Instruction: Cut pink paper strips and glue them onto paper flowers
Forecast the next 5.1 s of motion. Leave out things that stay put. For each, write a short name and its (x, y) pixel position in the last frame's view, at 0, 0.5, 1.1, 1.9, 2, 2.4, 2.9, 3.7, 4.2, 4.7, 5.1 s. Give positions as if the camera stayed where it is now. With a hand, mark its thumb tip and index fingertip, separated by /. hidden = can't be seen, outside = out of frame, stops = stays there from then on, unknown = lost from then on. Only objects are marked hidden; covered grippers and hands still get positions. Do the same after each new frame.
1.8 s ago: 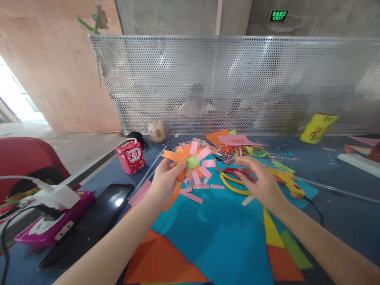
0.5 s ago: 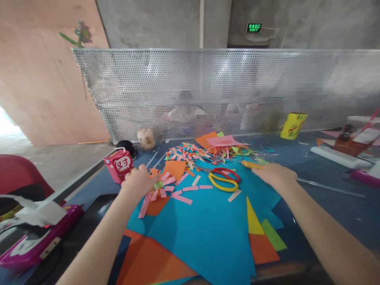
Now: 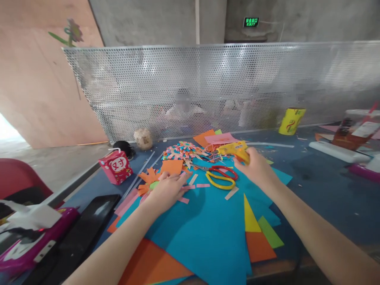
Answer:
yellow hot glue gun: (235, 150) (222, 158) (218, 161) (216, 165) (215, 166) (215, 166) (215, 165) (214, 166) (215, 165) (225, 156) (225, 155)
pink paper strip: (183, 200) (183, 200) (182, 200) (180, 205) (183, 202) (188, 193) (183, 187) (185, 179) (179, 165) (192, 172) (191, 172)
left hand: (188, 188)/(191, 176) (188, 178)/(188, 178) (187, 199)/(193, 182) (181, 203)/(190, 180) (181, 200)/(191, 181) (187, 190)/(191, 178) (178, 183)/(182, 171) (179, 181)/(184, 167) (179, 170)/(179, 165) (190, 178)/(191, 183) (189, 179)/(191, 183)
right hand: (235, 159)/(243, 158) (222, 171)/(229, 161) (221, 174)/(227, 164) (219, 178)/(223, 168) (219, 178)/(222, 168) (218, 178)/(222, 168) (219, 178)/(223, 168) (218, 178)/(222, 168) (219, 177)/(223, 167) (223, 168)/(232, 160) (224, 168)/(233, 160)

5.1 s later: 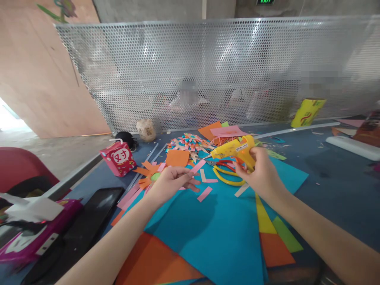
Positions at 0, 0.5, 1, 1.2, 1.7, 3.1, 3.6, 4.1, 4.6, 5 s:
orange and pink paper flower rosette: (155, 177) (155, 177) (155, 177) (155, 177) (155, 177) (155, 177) (157, 180) (186, 166) (202, 171) (202, 178)
yellow hot glue gun: (236, 148) (234, 149) (234, 149) (234, 149) (233, 149) (267, 164) stops
pink paper strip: (198, 165) (198, 165) (197, 165) (197, 166) (196, 165) (158, 143) (152, 142) (159, 145) (175, 160) (175, 159)
left hand: (197, 174)/(198, 178) (196, 174)/(197, 178) (196, 172)/(196, 177) (196, 174)/(197, 178) (195, 172)/(196, 176) (156, 149)/(158, 151) (149, 148)/(152, 150) (156, 150)/(158, 152) (177, 160)/(174, 165) (175, 158)/(170, 160)
right hand: (235, 162)/(245, 154) (234, 163)/(242, 155) (235, 163)/(243, 157) (235, 162)/(243, 158) (235, 163)/(243, 159) (224, 169)/(222, 167) (168, 182)/(167, 183) (199, 145)/(199, 147) (212, 161)/(212, 162) (210, 170)/(212, 164)

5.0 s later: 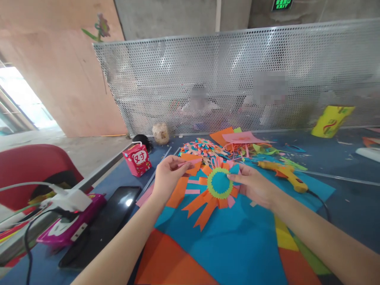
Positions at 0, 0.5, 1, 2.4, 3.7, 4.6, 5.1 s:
pink paper strip: (191, 162) (196, 163) (194, 161) (199, 166) stops
left hand: (192, 162)/(186, 163) (194, 163)/(196, 156) (193, 162)/(193, 161) (206, 170)/(203, 168) (205, 167)/(207, 169) (204, 169)/(208, 176) (204, 167)/(210, 174)
right hand: (226, 175)/(227, 169) (227, 178)/(228, 172) (226, 179)/(228, 175) (228, 180)/(230, 174) stops

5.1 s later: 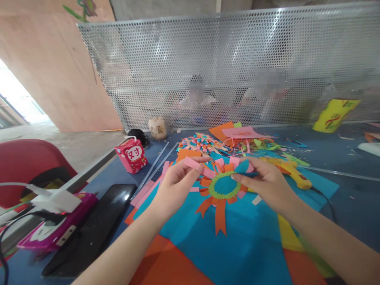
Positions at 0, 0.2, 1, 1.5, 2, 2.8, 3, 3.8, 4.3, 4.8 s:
orange and pink paper flower rosette: (224, 185) (225, 185) (228, 174) (225, 176) (225, 176) (229, 172) (226, 179) (225, 184) (224, 187) (224, 188)
pink paper strip: (197, 165) (197, 166) (194, 176) (192, 175) (190, 174) (201, 162) (202, 167) (198, 160) (199, 161) (199, 164)
left hand: (204, 164)/(211, 172) (203, 164)/(211, 171) (212, 179)/(206, 157) (211, 175)/(204, 158) (208, 174)/(204, 158) (203, 164)/(203, 156) (213, 172)/(208, 154) (202, 163)/(202, 165) (204, 169)/(205, 169) (207, 172)/(206, 171)
right hand: (231, 174)/(234, 172) (230, 175)/(233, 171) (233, 206)/(228, 205) (226, 207)/(222, 205) (226, 208)/(222, 205) (239, 166)/(242, 164) (234, 167)/(234, 162) (231, 172)/(230, 165) (230, 174)/(233, 172) (229, 175)/(236, 176)

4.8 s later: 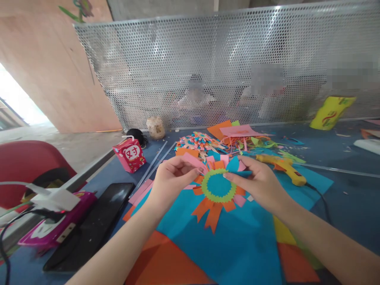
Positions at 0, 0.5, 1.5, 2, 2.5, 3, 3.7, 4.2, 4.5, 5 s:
orange and pink paper flower rosette: (218, 185) (218, 186) (219, 184) (219, 182) (220, 177) (223, 161) (204, 155) (202, 157) (196, 156) (195, 156)
yellow hot glue gun: (284, 166) (284, 166) (284, 166) (284, 166) (284, 166) (284, 166) (284, 166) (266, 146) (256, 135) (232, 150)
pink paper strip: (194, 162) (194, 164) (196, 159) (195, 159) (197, 161) (210, 182) (208, 187) (208, 184) (205, 180) (204, 180)
left hand: (202, 170)/(201, 168) (202, 171)/(201, 166) (199, 165)/(199, 165) (199, 167)/(200, 167) (188, 162)/(196, 159) (187, 153)/(193, 169) (197, 162)/(197, 169) (198, 163)/(197, 170) (194, 161)/(193, 169) (194, 161)/(193, 169)
right hand: (224, 172)/(230, 173) (224, 172)/(231, 174) (224, 171)/(226, 168) (225, 170)/(228, 167) (228, 168)/(231, 164) (242, 163)/(241, 162) (261, 145)/(268, 138) unknown

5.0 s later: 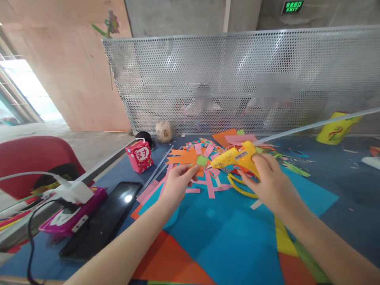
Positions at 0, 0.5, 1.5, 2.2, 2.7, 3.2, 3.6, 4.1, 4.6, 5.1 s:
orange and pink paper flower rosette: (202, 161) (201, 161) (198, 159) (200, 160) (198, 156) (201, 160) (216, 175) (225, 178) (221, 189) (224, 190)
yellow hot glue gun: (239, 157) (239, 157) (239, 156) (239, 156) (251, 148) (282, 167) (300, 175) stops
pink paper strip: (210, 184) (209, 184) (207, 182) (206, 183) (205, 180) (207, 183) (214, 205) (218, 151) (209, 160) (214, 167)
left hand: (201, 165)/(199, 172) (200, 165)/(199, 172) (197, 164)/(195, 171) (198, 164)/(194, 174) (196, 161)/(193, 169) (198, 164)/(196, 168) (208, 173)/(205, 184) (153, 142)/(162, 153) (201, 177)/(209, 154) (207, 181)/(213, 160)
right hand: (243, 169)/(247, 160) (244, 168)/(246, 161) (246, 168)/(247, 162) (246, 169)/(247, 163) (253, 161)/(260, 152) (274, 156)/(283, 152) (233, 178)/(226, 171) (239, 171)/(242, 179) (234, 181)/(235, 186) (236, 184)/(236, 185)

